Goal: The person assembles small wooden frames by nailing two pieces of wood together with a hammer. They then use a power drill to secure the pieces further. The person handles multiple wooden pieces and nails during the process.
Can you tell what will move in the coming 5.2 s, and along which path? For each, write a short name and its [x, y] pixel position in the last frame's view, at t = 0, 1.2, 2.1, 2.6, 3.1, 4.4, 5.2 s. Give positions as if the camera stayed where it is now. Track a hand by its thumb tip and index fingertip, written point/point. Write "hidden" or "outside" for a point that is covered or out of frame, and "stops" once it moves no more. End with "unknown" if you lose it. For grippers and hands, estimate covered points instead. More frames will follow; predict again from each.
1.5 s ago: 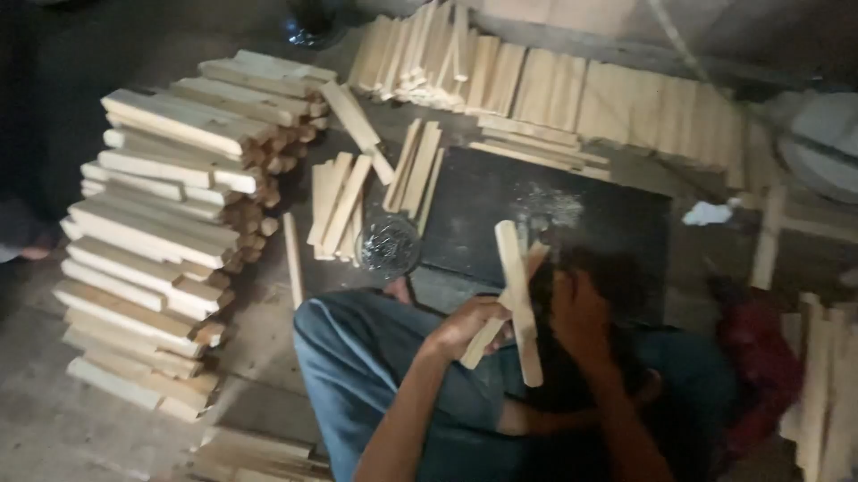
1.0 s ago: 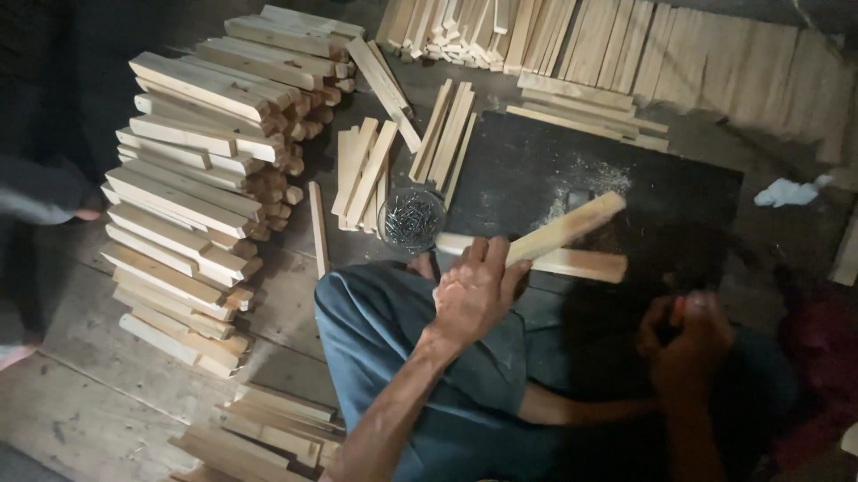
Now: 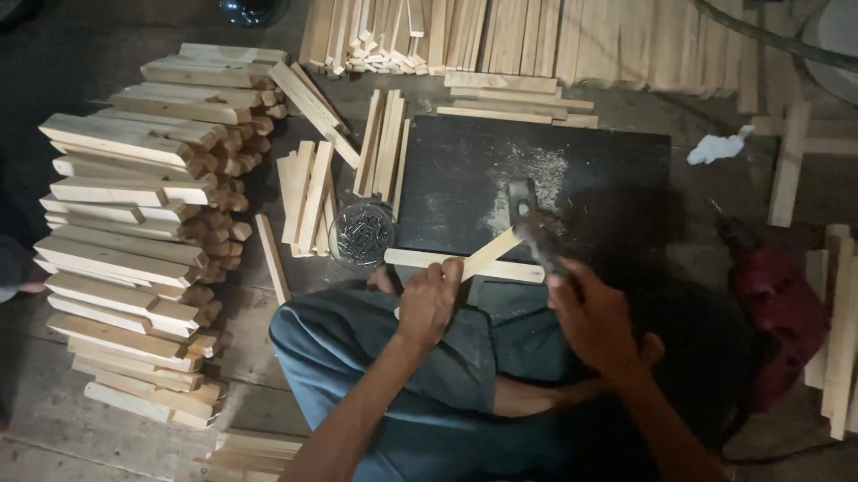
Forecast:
crossed pair of wooden slats: [469, 264] [469, 267] [467, 264] [467, 256] [460, 210] [411, 269] hidden
hammer with orange and black handle: [550, 257] [551, 248] [567, 248] [595, 285] [534, 255] [602, 246] [599, 245]
left hand: [454, 277]/[447, 269] [453, 276]/[448, 271] [451, 275]/[447, 272] [451, 297]/[446, 274] [453, 211]/[446, 227] [426, 283]/[405, 234] [170, 397]/[179, 382]
right hand: [552, 277]/[556, 267] [554, 280]/[560, 270] [562, 276]/[582, 266] [603, 279]/[595, 312] [535, 271]/[523, 290] [585, 244]/[609, 242] [579, 243]/[606, 241]

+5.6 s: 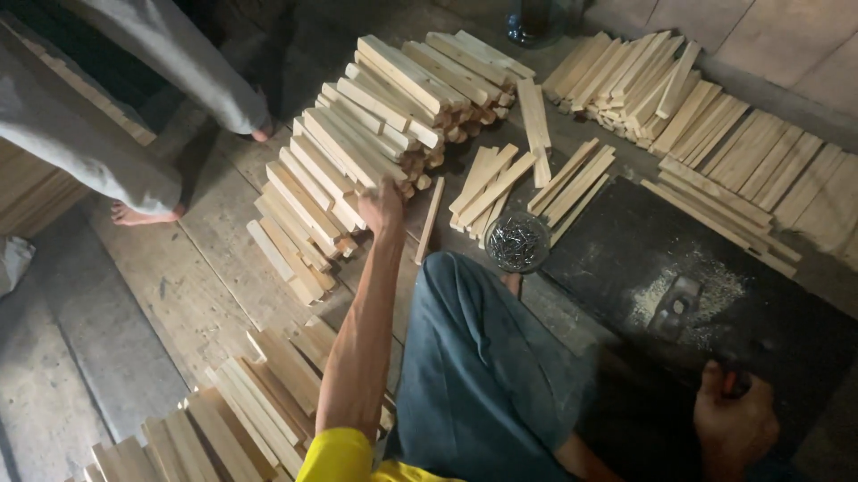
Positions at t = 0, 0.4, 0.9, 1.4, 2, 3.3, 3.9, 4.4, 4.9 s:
hammer with orange and black handle: [735, 378] [731, 378] [733, 375] [731, 376] [729, 376] [735, 374] [751, 393] stops
joined pair of wooden slats: [357, 149] [457, 178] [620, 266] [619, 271] [619, 271] [631, 270] [632, 318] [649, 332] [686, 391]
single thin wooden slat: [429, 220] [429, 220] [429, 220] [429, 220] [430, 174] [625, 246] [670, 306] [684, 322] [680, 321]
left hand: [387, 185]/[397, 196] [474, 249]/[456, 261] [601, 331]/[583, 315] [563, 281]/[552, 277] [427, 216]/[418, 210] [641, 279]/[603, 249] [610, 314]/[658, 321] [621, 353]/[654, 337] [662, 338]/[675, 322]
right hand: [713, 367]/[743, 379] [715, 362]/[738, 382] [713, 369]/[735, 375] [715, 363]/[739, 374] [714, 364]/[740, 376] [724, 365]/[747, 378] [676, 404]/[688, 388] [597, 389]/[671, 373] outside/[704, 441]

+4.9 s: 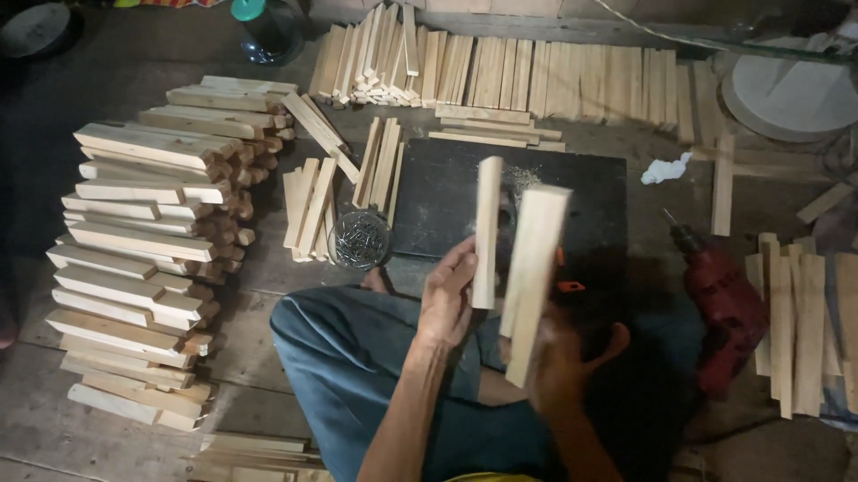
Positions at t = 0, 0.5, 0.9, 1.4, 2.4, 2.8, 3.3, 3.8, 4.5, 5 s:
joined pair of wooden slats: [534, 281] [570, 263] [523, 270] [507, 276] [505, 285] [511, 289] [504, 281] stops
single thin wooden slat: [487, 233] [494, 235] [501, 260] [485, 251] [483, 258] [490, 262] [478, 257] stops
left hand: [474, 257]/[486, 236] [490, 272]/[484, 245] [497, 275]/[500, 269] [500, 240]/[498, 234] [499, 246]/[495, 236] [520, 254]/[491, 246] [471, 234]/[489, 228] [497, 243]/[485, 232] stops
right hand: [614, 337]/[559, 312] [539, 313]/[569, 281] [510, 308]/[526, 272] [514, 302]/[515, 276] [509, 305]/[505, 275] [525, 321]/[519, 302] [513, 302]/[515, 275] [509, 302]/[505, 281] stops

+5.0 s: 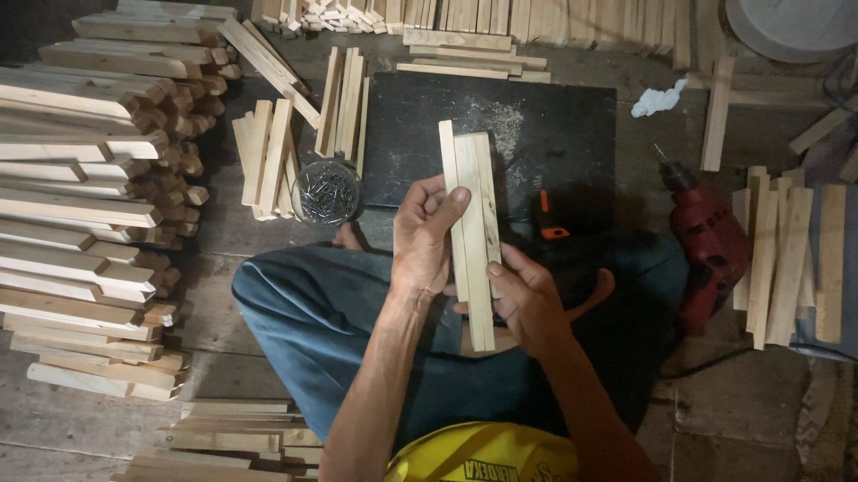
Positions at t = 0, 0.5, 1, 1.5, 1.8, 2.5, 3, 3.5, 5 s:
joined pair of wooden slats: [477, 240] [477, 239] [476, 240] [474, 242] [476, 247] [474, 254] [484, 270] [477, 320] [462, 220]
single thin wooden slat: [452, 210] [453, 211] [451, 213] [450, 214] [451, 220] [450, 227] [461, 244] hidden hidden
left hand: [467, 192]/[457, 179] [467, 192]/[455, 179] [463, 193]/[456, 183] [464, 193]/[457, 187] [462, 198]/[463, 197] [452, 203]/[459, 205] [464, 217]/[477, 215] [451, 262]/[478, 261] [475, 180]/[469, 193]
right hand: [484, 265]/[476, 234] [485, 263]/[477, 234] [481, 265]/[472, 236] [480, 268]/[474, 240] [478, 269]/[478, 243] [471, 263]/[474, 250] [481, 268]/[494, 283] [505, 255]/[500, 239] [725, 290]/[727, 297]

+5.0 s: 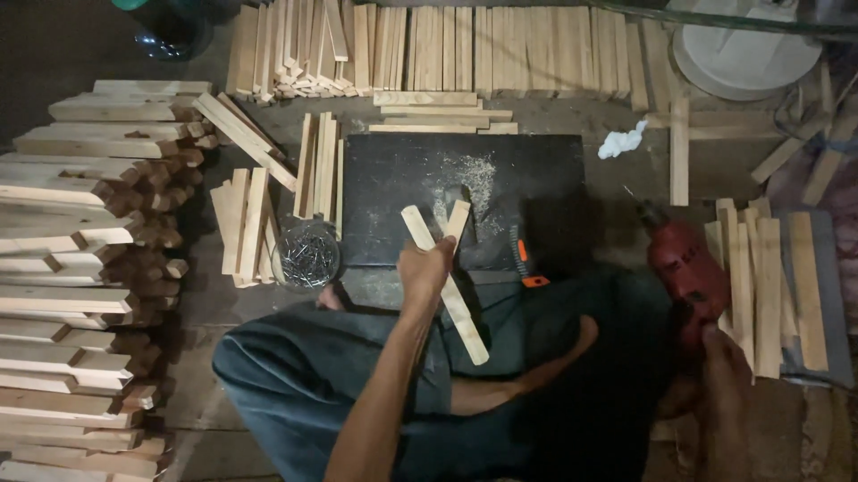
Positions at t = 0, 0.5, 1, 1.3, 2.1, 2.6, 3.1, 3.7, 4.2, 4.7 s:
red power drill: [686, 270] [701, 258] [550, 230] [539, 227] [531, 224] [524, 219] [500, 199] [495, 195] [495, 203] [497, 213]
left hand: [451, 240]/[447, 251] [449, 240]/[448, 251] [448, 241]/[445, 254] [450, 241]/[443, 253] [448, 240]/[444, 250] [448, 240]/[443, 253] [449, 241]/[445, 253] [451, 240]/[445, 253] [450, 242]/[444, 253] [451, 241]/[429, 244]
right hand: [708, 328]/[711, 332] [748, 316]/[715, 293] [573, 259]/[589, 176] [560, 256]/[573, 175] [552, 254]/[564, 169] [540, 253]/[550, 166] [510, 229]/[525, 155] [508, 228]/[517, 158] [499, 228]/[510, 162] [488, 239]/[518, 173]

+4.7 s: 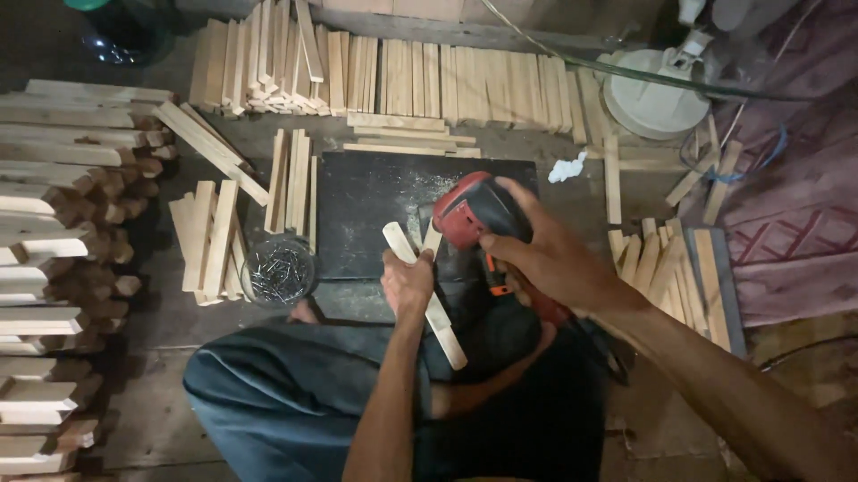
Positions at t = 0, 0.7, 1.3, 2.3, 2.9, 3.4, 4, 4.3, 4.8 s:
red power drill: [485, 220] [645, 208] [619, 232] [612, 233] stops
bunch of loose wooden slats: [664, 265] [664, 265] [664, 265] [664, 265] [669, 275] [659, 279] [661, 282] [681, 296] [754, 276]
left hand: [426, 252]/[403, 256] [438, 252]/[407, 251] [434, 253]/[404, 252] [437, 253]/[414, 256] [435, 255]/[408, 257] [445, 255]/[410, 255] stops
right hand: [483, 241]/[501, 186] [706, 260]/[660, 239] [649, 255]/[625, 239] [636, 299]/[694, 284] [626, 302]/[675, 306] [616, 304]/[658, 317] [626, 319]/[668, 305] [653, 308]/[692, 308] [675, 303]/[704, 290]

